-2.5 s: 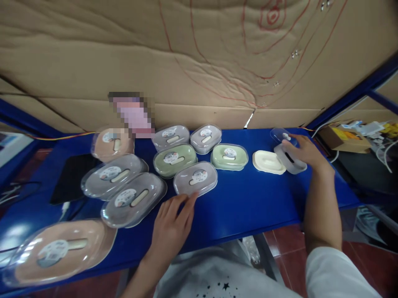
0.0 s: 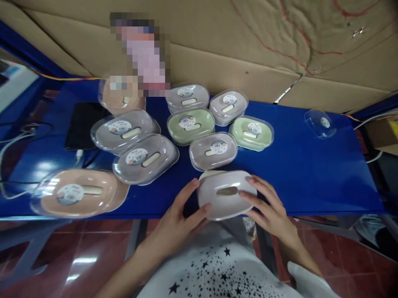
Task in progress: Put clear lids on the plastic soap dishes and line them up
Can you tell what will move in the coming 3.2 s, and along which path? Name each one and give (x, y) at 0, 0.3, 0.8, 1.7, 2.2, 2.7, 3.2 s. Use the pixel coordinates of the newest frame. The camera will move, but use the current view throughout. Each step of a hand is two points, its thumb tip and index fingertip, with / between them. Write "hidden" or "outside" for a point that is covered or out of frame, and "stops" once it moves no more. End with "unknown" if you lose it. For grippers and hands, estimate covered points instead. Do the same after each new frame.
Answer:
grey slotted soap dish shell: (227, 194) (223, 190) (220, 193) (219, 197) (217, 197) (221, 197) (303, 159)
cream soap dish tray: (213, 174) (213, 174) (213, 174) (215, 196) (213, 196) (216, 196) hidden
clear lid with sticker: (320, 123) (320, 123) (320, 123) (223, 193) (221, 193) (225, 192) (304, 154)
left hand: (200, 213)/(210, 205) (209, 208)/(213, 190) (206, 211)/(209, 199) (206, 213)/(206, 194) (206, 218)/(208, 190) (206, 215)/(210, 188) (204, 207)/(206, 187)
right hand: (244, 208)/(241, 195) (235, 209)/(234, 193) (271, 184)/(267, 167) (229, 218)/(222, 195) (225, 217)/(217, 199) (231, 212)/(221, 205) (301, 172)/(313, 154)

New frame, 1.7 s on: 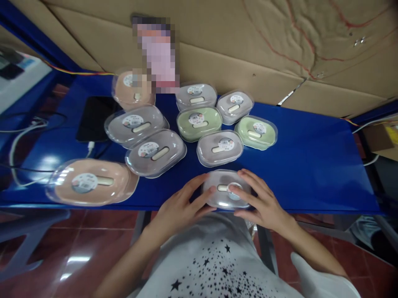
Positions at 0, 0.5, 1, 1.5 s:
grey slotted soap dish shell: (226, 190) (223, 191) (227, 191) (305, 158)
clear lid with sticker: (228, 188) (226, 188) (229, 187) (305, 154)
right hand: (234, 211)/(230, 188) (229, 210)/(225, 191) (235, 206)/(228, 198) (303, 171)/(315, 154)

